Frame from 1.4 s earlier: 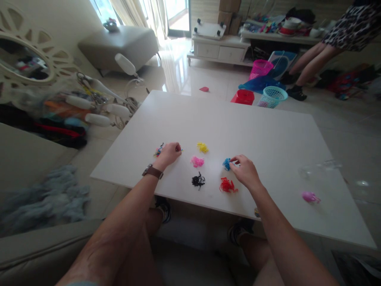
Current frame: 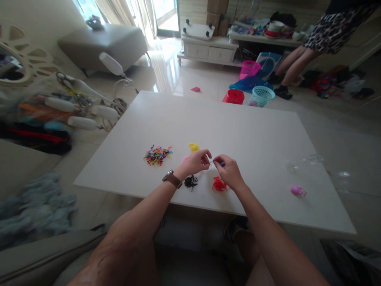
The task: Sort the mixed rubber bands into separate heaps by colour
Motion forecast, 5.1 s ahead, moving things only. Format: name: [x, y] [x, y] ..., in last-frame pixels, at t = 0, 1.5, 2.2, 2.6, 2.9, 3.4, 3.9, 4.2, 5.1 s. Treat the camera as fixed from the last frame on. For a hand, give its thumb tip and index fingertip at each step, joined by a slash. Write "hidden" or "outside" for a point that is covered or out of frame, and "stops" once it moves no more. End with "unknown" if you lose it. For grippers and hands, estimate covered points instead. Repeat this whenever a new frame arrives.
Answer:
blue rubber band: [211, 162] [228, 164] hidden hidden hidden hidden hidden hidden hidden
left hand: [208, 166]/[211, 160] [194, 154]/[196, 149] [183, 146]/[185, 143] [163, 147]/[165, 143] [166, 157]/[171, 154] [165, 152]/[166, 153] [162, 150]/[163, 150] [165, 154]/[164, 153] [164, 155]/[164, 155]
right hand: [215, 162]/[213, 163] [232, 164]/[230, 164] [228, 168]/[225, 166] [228, 165]/[227, 164] [226, 166]/[224, 166] stops

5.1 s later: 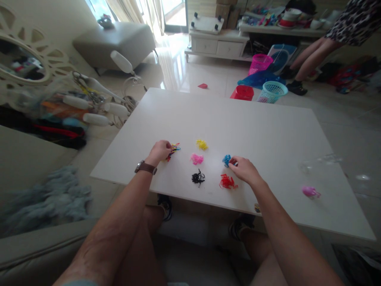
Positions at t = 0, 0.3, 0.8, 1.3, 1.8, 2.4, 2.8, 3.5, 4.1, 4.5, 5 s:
black rubber band: hidden hidden [184, 148] [214, 154] [216, 156] [199, 174] [199, 173] hidden hidden hidden hidden
left hand: [172, 151]/[172, 151] [173, 148]/[172, 149] [183, 147]/[184, 147] [216, 155]/[215, 154] [216, 158]/[217, 157] [198, 175]/[199, 175] [196, 177]/[198, 175] [213, 169]/[208, 166] [204, 143]/[200, 144] [205, 141]/[203, 141] [211, 156]/[209, 156]
right hand: [231, 165]/[229, 165] [230, 165]/[229, 165] [226, 163]/[225, 164] [216, 156]/[215, 158] [221, 157]/[220, 158] [219, 158]/[219, 159] [218, 160]/[217, 161] [207, 168]/[209, 166] [218, 162]/[218, 162] [222, 162]/[221, 163] [222, 157]/[221, 156]

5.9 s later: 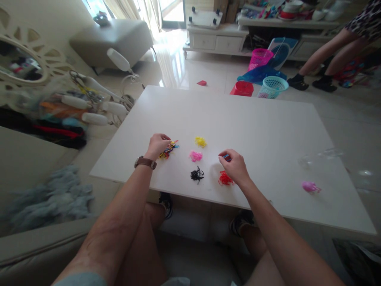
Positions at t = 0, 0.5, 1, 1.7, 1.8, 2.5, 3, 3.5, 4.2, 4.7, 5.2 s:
black rubber band: hidden hidden hidden hidden hidden hidden hidden hidden [208, 153] [213, 154] [199, 170]
left hand: [170, 143]/[171, 141] [169, 153]/[172, 150] [168, 148]/[171, 146] [167, 141]/[169, 139] [167, 140]/[169, 139] [167, 141]/[169, 138] [171, 143]/[170, 138] [174, 142]/[171, 139] [209, 154]/[207, 149] [214, 154]/[211, 150] [209, 150]/[205, 146]
right hand: [221, 157]/[219, 158] [218, 158]/[217, 159] [218, 159]/[216, 160] [216, 159]/[215, 161] [216, 160]/[215, 161] [216, 161]/[213, 162] [215, 162]/[213, 164] [214, 163]/[213, 165] [212, 155]/[210, 152] [215, 154]/[215, 156] [203, 173]/[198, 175]

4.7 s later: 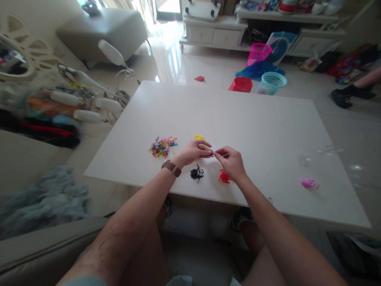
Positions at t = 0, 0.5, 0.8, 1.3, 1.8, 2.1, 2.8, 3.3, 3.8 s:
black rubber band: [213, 153] [198, 169] hidden hidden hidden hidden hidden hidden hidden
blue rubber band: hidden [207, 147] [207, 149] [209, 149] [211, 151] [214, 152] [233, 155] hidden hidden
red rubber band: hidden hidden hidden hidden [210, 155] [212, 157] [211, 157] [213, 155] [218, 155]
left hand: [214, 153]/[211, 148] [209, 148]/[204, 144] [208, 149]/[205, 145] [210, 150]/[206, 146] [212, 151]/[208, 147] [214, 155]/[211, 149] [212, 156]/[210, 149] [211, 155]/[211, 150] [211, 152]/[207, 148]
right hand: [215, 152]/[215, 155] [202, 172]/[198, 174] [207, 164]/[205, 164] [202, 174]/[196, 171] [214, 152]/[213, 149] [215, 153]/[213, 154] [236, 156]/[233, 155] [216, 157]/[215, 156] [222, 157]/[219, 158]

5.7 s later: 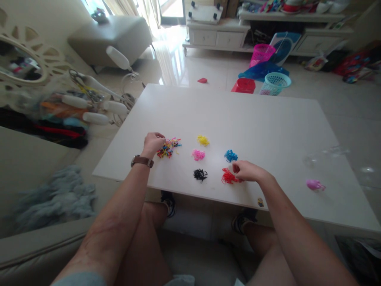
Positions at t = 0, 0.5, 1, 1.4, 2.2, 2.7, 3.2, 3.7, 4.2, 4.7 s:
blue rubber band: hidden hidden hidden hidden hidden hidden hidden [209, 149] [227, 151] [232, 159]
left hand: [165, 142]/[165, 140] [167, 156]/[165, 152] [169, 150]/[166, 148] [167, 152]/[168, 151] [170, 149]/[171, 148] [172, 158]/[173, 156] [175, 154]/[174, 153] [208, 146]/[206, 146] [228, 151]/[225, 150] [227, 154]/[225, 153]
right hand: [240, 179]/[235, 175] [240, 176]/[236, 173] [235, 173]/[234, 171] [233, 173]/[233, 171] [233, 172]/[233, 171] [232, 172]/[233, 171] [231, 171]/[233, 171] [217, 153]/[219, 153] [226, 149]/[228, 151] [233, 163]/[231, 163]

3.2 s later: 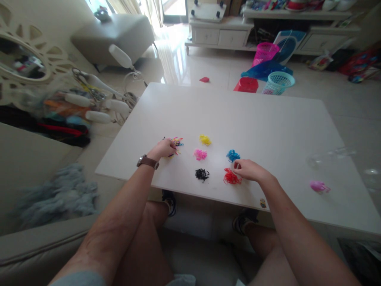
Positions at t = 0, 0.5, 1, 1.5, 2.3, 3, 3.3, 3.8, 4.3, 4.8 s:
blue rubber band: hidden [212, 149] [229, 151] [234, 159] hidden hidden hidden hidden hidden hidden
yellow rubber band: hidden hidden hidden hidden hidden hidden hidden [213, 166] [217, 161] [203, 137]
left hand: [176, 153]/[176, 152] [211, 146]/[209, 146] [231, 151]/[228, 150] [229, 154]/[227, 153] [198, 174]/[201, 172] [200, 174]/[199, 171] [199, 172]/[199, 169] [216, 167]/[215, 162] [219, 160]/[216, 156] [204, 137]/[202, 135]
right hand: [234, 171]/[235, 171] [220, 153]/[222, 153] [229, 149]/[230, 151] [235, 163]/[233, 163] [236, 173]/[231, 170] [234, 172]/[232, 169] [231, 171]/[231, 168] [214, 170]/[218, 169] [218, 161]/[218, 164] [219, 163]/[218, 166]

